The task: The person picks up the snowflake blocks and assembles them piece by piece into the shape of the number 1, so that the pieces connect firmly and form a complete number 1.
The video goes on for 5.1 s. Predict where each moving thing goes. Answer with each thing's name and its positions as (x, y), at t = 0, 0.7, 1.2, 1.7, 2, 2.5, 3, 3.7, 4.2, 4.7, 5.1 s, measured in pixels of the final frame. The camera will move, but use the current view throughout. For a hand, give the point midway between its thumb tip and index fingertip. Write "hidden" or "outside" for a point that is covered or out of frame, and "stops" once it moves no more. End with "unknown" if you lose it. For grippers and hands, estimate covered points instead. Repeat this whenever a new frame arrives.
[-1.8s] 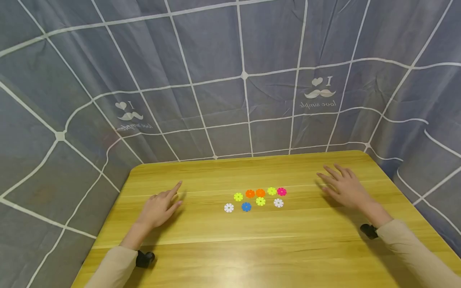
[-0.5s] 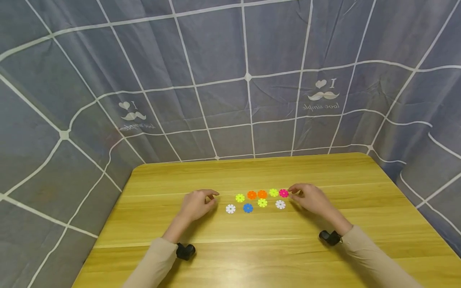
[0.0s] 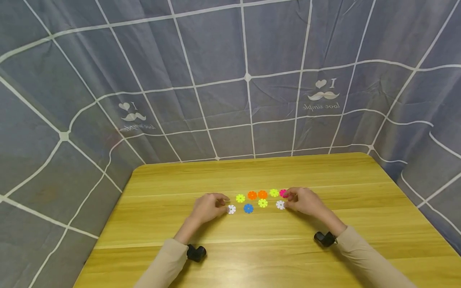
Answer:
white snowflake block: (231, 210) (231, 208) (232, 208) (231, 207) (233, 208) (237, 203) (241, 199) (247, 195) (249, 196) stops
white snowflake block: (280, 205) (281, 204) (282, 204) (282, 204) (281, 205) (277, 201) (266, 193) (257, 191) stops
left hand: (227, 205) (231, 209) (231, 209) (231, 210) (233, 208) (235, 203) (240, 200) (245, 194) (247, 194) (249, 194) (251, 194)
right hand: (282, 202) (281, 205) (282, 206) (283, 205) (283, 205) (277, 199) (265, 193) (256, 190) stops

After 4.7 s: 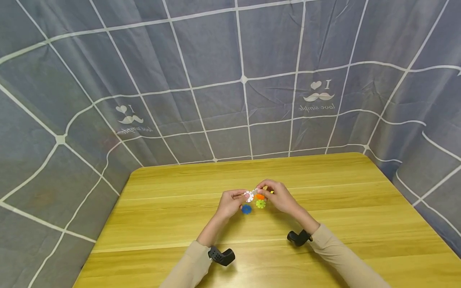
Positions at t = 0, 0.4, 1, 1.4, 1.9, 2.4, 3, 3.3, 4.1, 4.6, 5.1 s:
white snowflake block: (249, 197) (250, 197) (251, 199) (250, 203) (250, 202) (249, 203) (244, 200) (239, 200) (226, 200) stops
white snowflake block: (256, 191) (256, 191) (257, 194) (256, 197) (256, 196) (255, 197) (250, 196) (246, 198) (232, 198) stops
left hand: (247, 195) (249, 195) (250, 197) (248, 201) (248, 200) (248, 198) (249, 198) (245, 199) (232, 201) stops
right hand: (255, 191) (256, 191) (256, 194) (254, 197) (254, 197) (253, 197) (251, 195) (258, 192) (280, 192) stops

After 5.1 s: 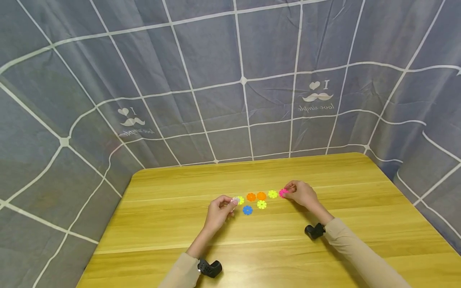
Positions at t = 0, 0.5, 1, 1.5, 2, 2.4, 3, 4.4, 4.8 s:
white snowflake block: (234, 201) (237, 201) (238, 202) stops
pink snowflake block: (283, 193) (282, 195) (275, 195) (265, 196) (255, 196) (251, 196) (250, 198) (249, 199) (245, 197)
left hand: (234, 203) (236, 203) (237, 205) (240, 206) (243, 205) (243, 205) (243, 205) (243, 202) (240, 199)
right hand: (282, 193) (281, 194) (275, 193) (263, 194) (254, 194) (250, 194) (250, 197) (251, 195) (256, 195)

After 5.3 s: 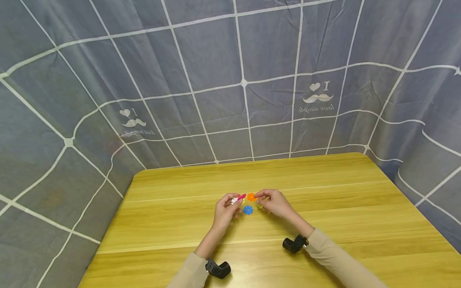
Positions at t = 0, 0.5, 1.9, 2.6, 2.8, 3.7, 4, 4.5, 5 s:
blue snowflake block: (248, 210) (248, 210) (253, 207) (252, 197) (249, 197) (247, 200) stops
right hand: (254, 201) (248, 208) (252, 208) (250, 194) (248, 194) (247, 197) (248, 198) (248, 197) (250, 195)

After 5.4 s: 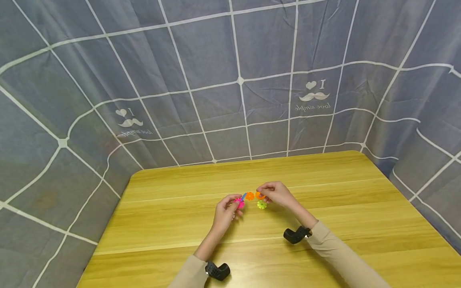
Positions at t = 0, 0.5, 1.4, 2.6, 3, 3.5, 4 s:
pink snowflake block: (240, 203) (234, 202) (231, 203) stops
blue snowflake block: (243, 198) (240, 198) (236, 198) (234, 199) stops
right hand: (256, 192) (266, 188) (269, 191) (268, 194) (269, 194) (270, 192) (266, 193)

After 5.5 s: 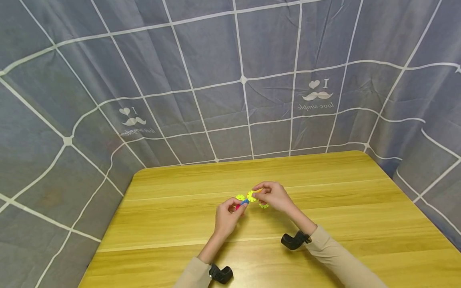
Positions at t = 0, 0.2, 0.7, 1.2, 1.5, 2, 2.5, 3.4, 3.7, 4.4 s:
blue snowflake block: (244, 202) (244, 202) (243, 203) (244, 204) (244, 203) (246, 201) (245, 203) (238, 204) (234, 203) (232, 203)
yellow snowflake block: (251, 196) (251, 197) (250, 198) (251, 200) (251, 199) (252, 196) (251, 199) (245, 199) (241, 199) (240, 199)
right hand: (251, 194) (250, 195) (249, 197) (249, 198) (249, 197) (250, 194) (250, 194) (256, 195) (260, 200) (262, 204)

